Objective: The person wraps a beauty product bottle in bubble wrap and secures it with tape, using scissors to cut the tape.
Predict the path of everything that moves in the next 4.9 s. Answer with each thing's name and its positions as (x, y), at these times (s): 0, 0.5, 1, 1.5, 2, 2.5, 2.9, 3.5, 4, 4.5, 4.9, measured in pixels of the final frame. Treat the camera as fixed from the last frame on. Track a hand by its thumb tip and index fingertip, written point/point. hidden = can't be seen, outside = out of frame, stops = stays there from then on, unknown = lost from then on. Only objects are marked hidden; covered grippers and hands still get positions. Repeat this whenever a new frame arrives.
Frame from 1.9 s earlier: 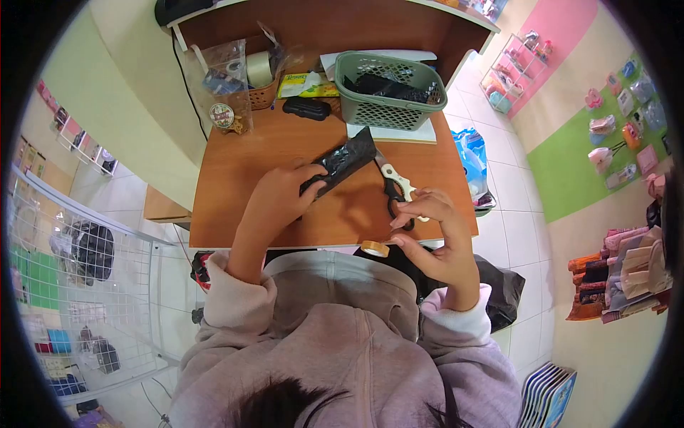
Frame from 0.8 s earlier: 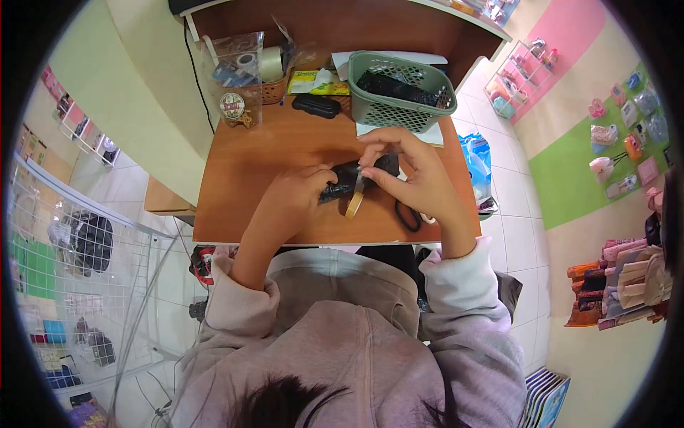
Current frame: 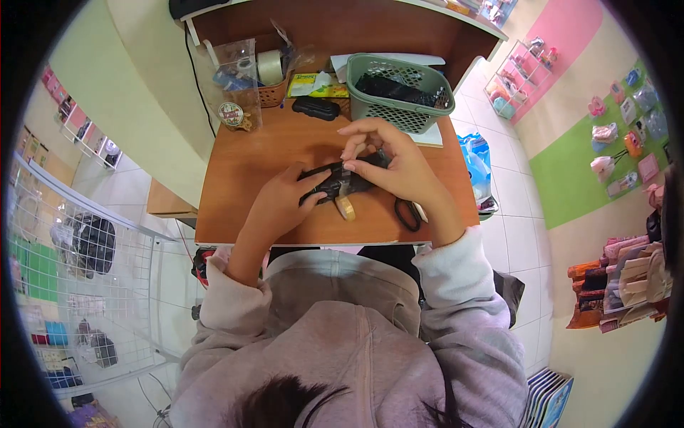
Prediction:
bottle wrapped in black bubble wrap: (336, 180) (335, 178) (336, 167) (339, 177) (347, 193) (350, 211) (353, 211) (360, 218) (359, 194) (341, 186) (344, 182)
small yellowish tape roll: (344, 208) (340, 202) (343, 196) (351, 210) (350, 228) (349, 240) (348, 248) (354, 238) (359, 230) (351, 212) (354, 210)
left hand: (318, 199)/(326, 173) (307, 195)/(329, 175) (308, 185)/(328, 167) (311, 198)/(334, 177) (321, 216)/(342, 203) (324, 225)/(339, 219) (324, 223)/(335, 227) (335, 230)/(346, 236) (321, 207)/(338, 189) (301, 199)/(304, 178) (333, 200)/(344, 177)
right hand: (349, 167)/(342, 133) (351, 170)/(342, 132) (357, 162)/(349, 128) (360, 155)/(355, 114) (352, 171)/(344, 138) (347, 186)/(351, 157) (401, 149)/(384, 155) (396, 267)/(368, 193) (468, 204)/(439, 184) (343, 225)/(360, 211) (347, 223)/(362, 206)

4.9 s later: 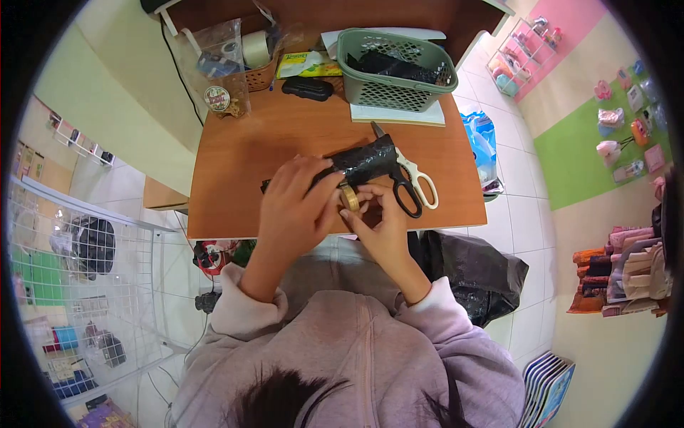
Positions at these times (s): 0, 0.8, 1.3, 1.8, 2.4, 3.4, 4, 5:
bottle wrapped in black bubble wrap: (336, 170) (337, 184) (332, 183) (330, 182) (332, 177) (334, 180) (335, 199) (331, 178)
small yellowish tape roll: (349, 198) (353, 204) (342, 163) (340, 156) (344, 186) (361, 206) (347, 171) (348, 194)
left hand: (324, 190)/(335, 165) (324, 182)/(327, 168) (329, 204)/(321, 160) (331, 201)/(320, 160) (328, 199)/(329, 166) (322, 192)/(319, 156) (330, 224)/(328, 170) (325, 196)/(322, 164)
right hand: (343, 211)/(359, 193) (353, 212)/(364, 197) (352, 163)/(358, 147) (346, 149)/(353, 139) (344, 191)/(356, 181) (355, 218)/(371, 195) (357, 171)/(357, 150) (350, 204)/(358, 178)

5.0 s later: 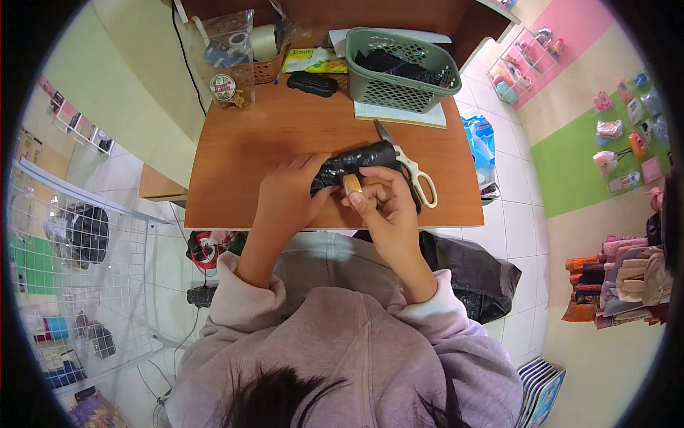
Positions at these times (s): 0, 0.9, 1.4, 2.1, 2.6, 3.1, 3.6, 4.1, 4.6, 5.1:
small yellowish tape roll: (352, 187) (357, 190) (351, 192) (354, 184) (337, 157) (350, 168) (360, 207) (358, 190) (357, 160) (355, 181)
left hand: (327, 189)/(326, 157) (325, 186)/(334, 150) (323, 184)/(333, 148) (326, 195)/(326, 166) (331, 197)/(325, 158) (329, 192)/(321, 156) (332, 194)/(326, 157) (330, 198)/(334, 159) (328, 196)/(328, 143) (328, 196)/(333, 154)
right hand: (353, 196)/(362, 172) (358, 199)/(367, 176) (350, 202)/(357, 182) (353, 196)/(361, 169) (339, 152)/(339, 131) (351, 151)/(352, 137) (364, 188)/(365, 175) (366, 186)/(363, 166) (366, 151)/(365, 132) (363, 177)/(362, 160)

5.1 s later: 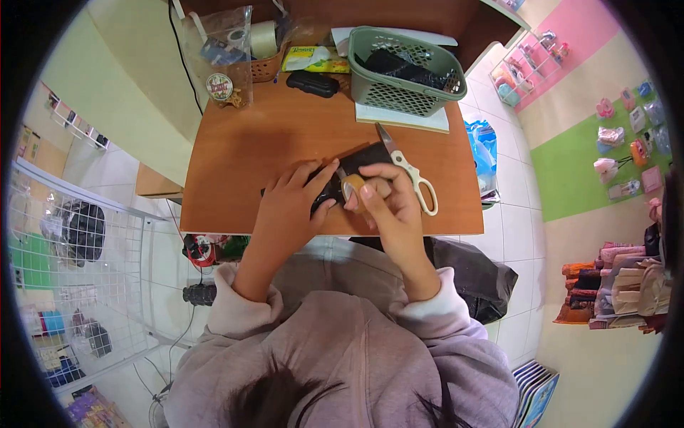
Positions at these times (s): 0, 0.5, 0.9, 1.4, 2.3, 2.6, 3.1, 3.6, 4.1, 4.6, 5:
bottle wrapped in black bubble wrap: (330, 185) (337, 181) (338, 183) (337, 180) (335, 187) (335, 187) (327, 179) (313, 181) stops
small yellowish tape roll: (355, 192) (357, 211) (354, 213) (352, 215) (337, 233) (339, 234) (306, 207) (303, 216) (303, 216) (302, 218) (299, 221)
scissors with black and white handles: (402, 163) (402, 163) (402, 163) (402, 163) (402, 163) (406, 168) (403, 167) (475, 204) (375, 235) (367, 232) (365, 236)
left hand: (326, 203)/(333, 160) (322, 203)/(334, 162) (325, 204)/(345, 174) (321, 199)/(341, 167) (349, 227)/(341, 217) (349, 231)/(345, 222) (314, 201)/(310, 186) (313, 212)/(308, 192) (313, 210)/(305, 195) (311, 210)/(303, 195) (300, 213)/(292, 195)
right hand: (364, 188)/(363, 169) (361, 215)/(366, 197) (357, 220)/(364, 201) (356, 220)/(362, 203) (355, 232)/(347, 224) (416, 197)/(421, 188) (413, 200)/(422, 191) (457, 251)/(457, 240) (391, 264)/(399, 261) (380, 256)/(391, 254) (382, 261)/(398, 260)

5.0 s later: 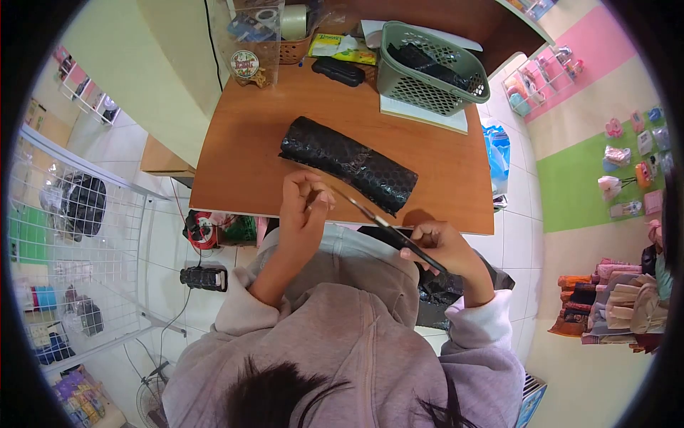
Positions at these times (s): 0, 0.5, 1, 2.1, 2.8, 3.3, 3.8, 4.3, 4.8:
small yellowish tape roll: (321, 205) (318, 208) (314, 212) (316, 192) (294, 190) (291, 199) (292, 199) (293, 202) (312, 193)
scissors with black and white handles: (387, 226) (417, 207) (448, 164) (452, 170) stops
left hand: (322, 197)/(317, 178) (318, 195)/(312, 180) (309, 201)/(309, 184) (324, 217)/(315, 191) (307, 185)/(297, 200) (302, 189)/(290, 207) (306, 191)/(297, 204) (301, 193)/(298, 204) (297, 198)/(298, 195)
right hand: (401, 252)/(415, 252) (429, 241)/(440, 241) (437, 182)/(447, 173) (322, 169)/(328, 162) (341, 108)/(348, 110) (336, 123)/(345, 125) (334, 129)/(355, 129) (343, 159)/(357, 154) (308, 208)/(317, 204)

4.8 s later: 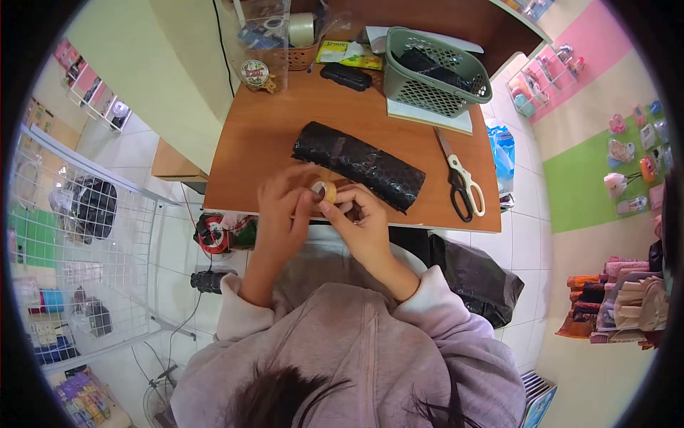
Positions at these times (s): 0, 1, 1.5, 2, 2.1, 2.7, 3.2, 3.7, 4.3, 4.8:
bottle wrapped in black bubble wrap: (359, 164) (368, 163) (373, 166) (353, 150) (348, 146) (340, 145) (350, 144) (356, 149) (362, 155) (367, 163)
small yellowish tape roll: (324, 193) (372, 186) (384, 200) (360, 119) (346, 114) (352, 132) (361, 168) (363, 183) (366, 187) (370, 199)
left hand: (310, 197)/(310, 194) (333, 184)/(324, 176) (348, 183)/(346, 168) (328, 146)/(320, 136) (322, 145)/(315, 133) (334, 168)/(330, 146) (333, 168)/(331, 147) (334, 171)/(338, 149) (338, 157)/(336, 152) (341, 180)/(343, 156)
right hand: (320, 207)/(328, 203) (378, 192)/(376, 187) (396, 199)/(401, 190) (372, 106)/(370, 98) (356, 99)/(353, 94) (357, 118)/(356, 111) (362, 166)/(368, 156) (365, 176)/(372, 170) (367, 185)/(381, 172) (366, 202)/(378, 184)

